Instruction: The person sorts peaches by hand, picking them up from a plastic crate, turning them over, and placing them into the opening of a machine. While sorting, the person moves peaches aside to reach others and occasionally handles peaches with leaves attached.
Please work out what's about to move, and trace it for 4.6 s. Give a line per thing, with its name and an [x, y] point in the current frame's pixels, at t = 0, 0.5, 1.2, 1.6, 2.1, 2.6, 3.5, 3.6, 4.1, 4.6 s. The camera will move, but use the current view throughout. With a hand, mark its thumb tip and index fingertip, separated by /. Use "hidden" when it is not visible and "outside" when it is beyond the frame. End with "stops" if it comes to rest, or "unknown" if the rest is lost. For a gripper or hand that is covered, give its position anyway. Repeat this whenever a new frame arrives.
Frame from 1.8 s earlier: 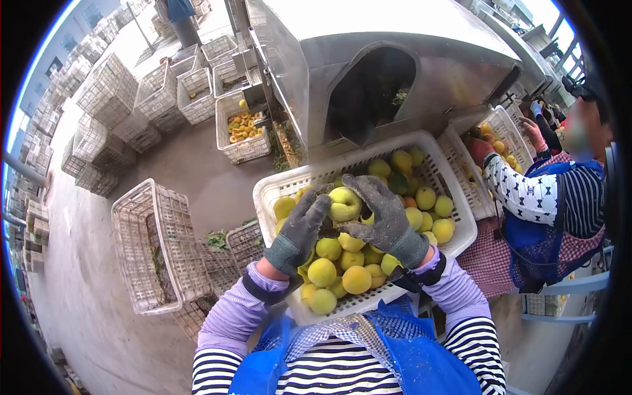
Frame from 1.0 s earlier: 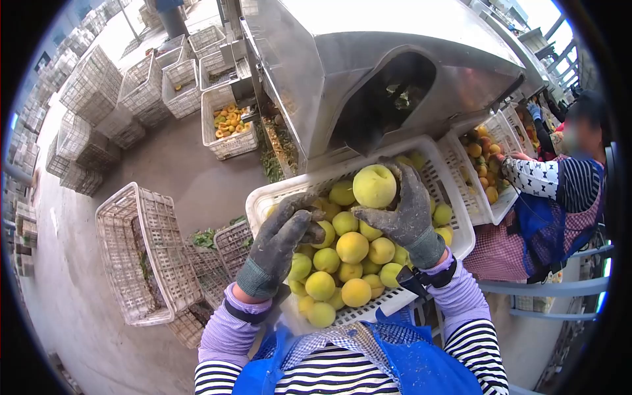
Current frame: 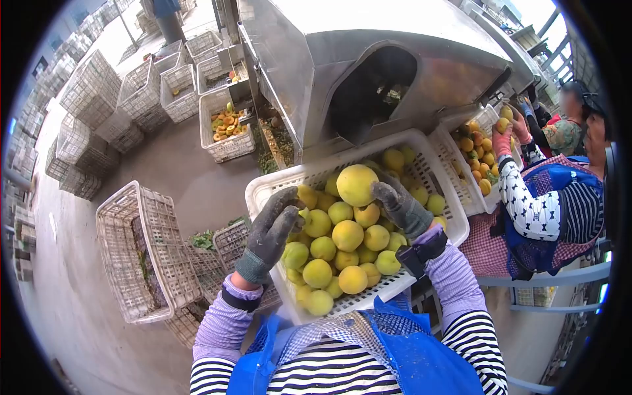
large yellow peach: [357, 185] [333, 203] [360, 195] [348, 88] hidden hidden hidden hidden hidden hidden
green peach: [299, 217] [299, 217] [299, 217] [299, 217] [295, 222] [360, 127] hidden hidden hidden hidden
large yellow peach: hidden hidden hidden hidden hidden hidden [357, 221] [357, 211] [360, 200] [357, 98]
left hand: [292, 209]/[296, 194] [326, 223]/[319, 181] [332, 216]/[324, 188] [254, 190]/[260, 174] [289, 232]/[279, 206] [317, 181]/[318, 173] [363, 242]/[342, 202] [368, 240]/[339, 198] [368, 215]/[345, 185] [319, 188]/[315, 169]
right hand: [373, 186]/[359, 173] [360, 191]/[332, 208] [351, 223]/[379, 165] [341, 115]/[366, 92] [297, 246]/[290, 197] [348, 144]/[369, 115] [364, 253]/[395, 182] [357, 255]/[389, 188] [347, 231]/[385, 177] [344, 113]/[365, 85]

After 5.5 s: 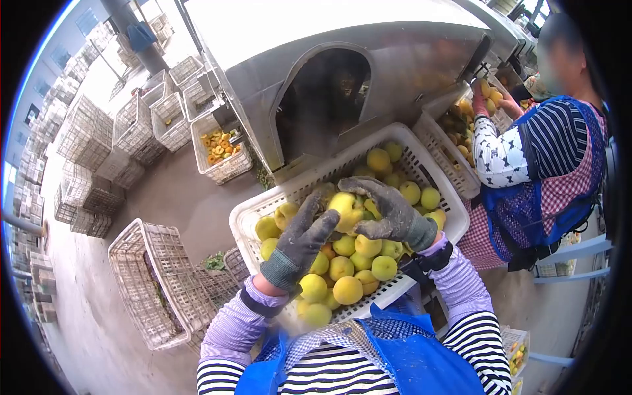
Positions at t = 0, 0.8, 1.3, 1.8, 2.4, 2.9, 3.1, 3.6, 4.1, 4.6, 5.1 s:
yellow peach with leaf: hidden hidden hidden [374, 174] [343, 179] [300, 76] hidden hidden hidden hidden hidden
green peach: hidden hidden hidden [355, 217] [327, 227] [303, 191] [316, 195] [339, 194] [300, 73] hidden hidden
orange-yellow peach: hidden hidden hidden hidden hidden hidden hidden hidden hidden [370, 210] [355, 209]
left hand: [333, 213]/[327, 192] [314, 191]/[304, 171] [368, 185]/[365, 164] [355, 184]/[359, 171] [324, 187]/[326, 175] [284, 182]/[301, 173] [295, 180]/[320, 176] [303, 184]/[316, 172] [331, 198]/[331, 180] [336, 195]/[336, 184] [339, 230]/[337, 200]
right hand: [355, 226]/[350, 178] [311, 119]/[326, 92] [377, 161]/[383, 144] [384, 187]/[379, 161] [339, 202]/[349, 163] [311, 142]/[331, 101] [318, 222]/[324, 162] [336, 217]/[347, 165] [328, 162]/[340, 141] [370, 229]/[364, 192] [354, 244]/[364, 174]

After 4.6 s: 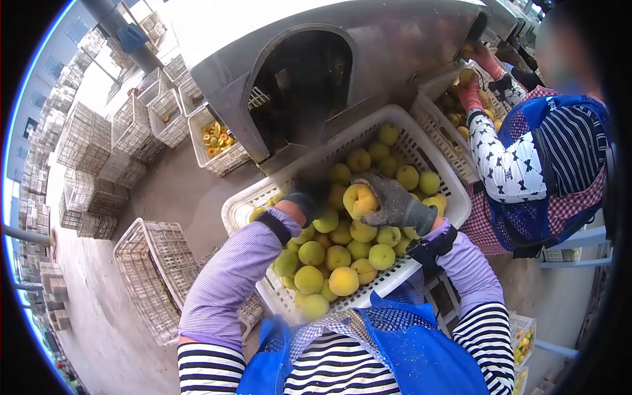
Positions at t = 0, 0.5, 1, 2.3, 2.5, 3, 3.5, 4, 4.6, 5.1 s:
orange-yellow peach: [360, 200] [336, 204] [331, 154] hidden hidden hidden hidden hidden hidden hidden
green peach: hidden [311, 244] [307, 212] [273, 55] hidden hidden hidden hidden hidden hidden
yellow-green creased peach: hidden hidden hidden hidden [366, 195] [346, 199] [326, 190] [310, 158] hidden hidden
green peach: hidden hidden hidden hidden hidden [320, 241] [310, 233] [280, 211] [269, 187] [284, 97]
left hand: [327, 185]/[328, 173] [318, 227]/[319, 193] [295, 195]/[296, 176] [327, 209]/[326, 183] [336, 221]/[336, 206] [334, 216]/[332, 188] [308, 199]/[311, 178] [280, 182]/[285, 159] [252, 181]/[267, 172] [277, 186]/[272, 170]
right hand: [361, 221]/[353, 181] [336, 242]/[343, 165] [321, 179]/[339, 130] [326, 140]/[329, 115] [370, 207]/[360, 180] [350, 191]/[345, 173] [328, 233]/[332, 165] [304, 185]/[315, 129] [281, 181]/[290, 119] [282, 111]/[298, 77]

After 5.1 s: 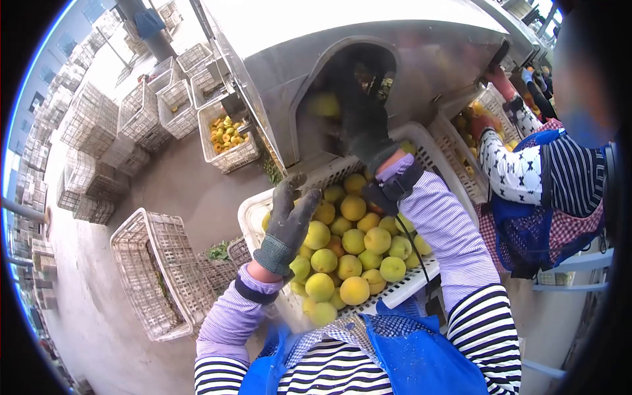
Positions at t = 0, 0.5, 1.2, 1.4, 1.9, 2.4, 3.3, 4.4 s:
pale green peach: hidden [406, 218] [350, 219] [348, 216] [354, 163] hidden hidden hidden
round yellow peach: hidden hidden [331, 261] [326, 264] [327, 237] [307, 203] [332, 125] hidden
left hand: [311, 195]/[303, 177] [321, 246]/[333, 232] [336, 246]/[342, 213] [325, 247]/[333, 224] [319, 207]/[323, 183] [287, 198]/[316, 186] [313, 195]/[305, 177] [309, 261]/[307, 232]
right hand: [321, 119]/[340, 87] [406, 233]/[394, 209] [351, 231]/[350, 186] [350, 249]/[352, 189] [344, 185]/[368, 141] [325, 175]/[344, 125] [325, 141]/[342, 110] [340, 224]/[333, 198]

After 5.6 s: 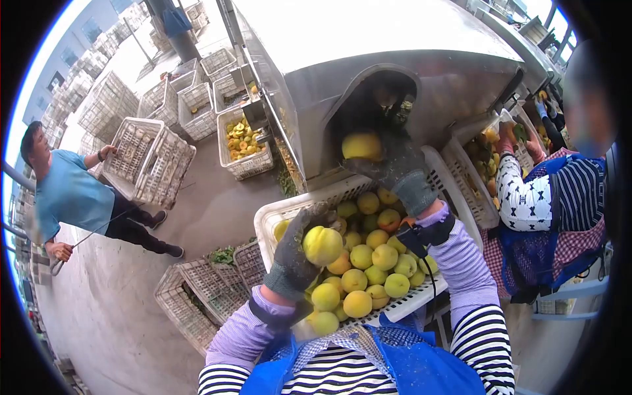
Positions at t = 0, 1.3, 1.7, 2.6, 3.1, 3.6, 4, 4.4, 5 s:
yellow-green peach: [323, 245] [365, 142] hidden hidden hidden hidden hidden hidden hidden
pale yellow peach: hidden hidden hidden [417, 243] [390, 228] [346, 101] hidden hidden hidden
yellow peach: hidden hidden hidden hidden [366, 262] [325, 224] [373, 159] [350, 86] hidden
golden yellow peach: [357, 304] [357, 304] [357, 304] [357, 304] [357, 304] [357, 304] [357, 304] [357, 304] [350, 291]
left hand: [331, 230]/[332, 209] [302, 186]/[322, 193] [368, 256]/[367, 234] [373, 261]/[377, 243] [367, 237]/[365, 214] [313, 221]/[324, 209] [307, 222]/[312, 202] [354, 264]/[349, 234] [356, 295]/[372, 279]
right hand: [349, 167]/[370, 134] [350, 159]/[374, 128] [384, 244]/[383, 217] [409, 261]/[414, 223] [378, 246]/[402, 204] [340, 158]/[369, 118] [362, 180]/[384, 144] [379, 186]/[391, 155] [421, 280]/[408, 242]

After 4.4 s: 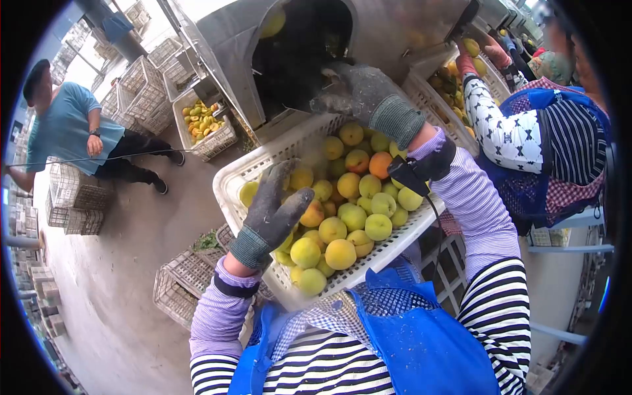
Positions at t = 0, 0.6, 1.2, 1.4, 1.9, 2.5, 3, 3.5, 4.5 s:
pale green peach: hidden [379, 193] [334, 157] [315, 94] hidden hidden hidden hidden hidden
golden yellow peach: [340, 254] [319, 232] [307, 210] [281, 188] [290, 174] [308, 116] hidden hidden hidden
pale green peach: hidden hidden hidden hidden hidden hidden [369, 188] [390, 188] [326, 106]
left hand: [311, 197]/[301, 167] [326, 234]/[338, 212] [303, 193]/[305, 171] [262, 187]/[277, 158] [297, 178]/[274, 163] [269, 159]/[268, 141] [349, 236]/[354, 207] [365, 226]/[356, 205] [260, 181]/[283, 170]
right hand: [322, 111]/[331, 80] [392, 202]/[369, 165] [329, 182]/[338, 133] [304, 109]/[326, 82] [292, 207]/[291, 141] [299, 140]/[315, 97] [371, 203]/[366, 178] [394, 192]/[382, 173] [318, 124]/[340, 87]

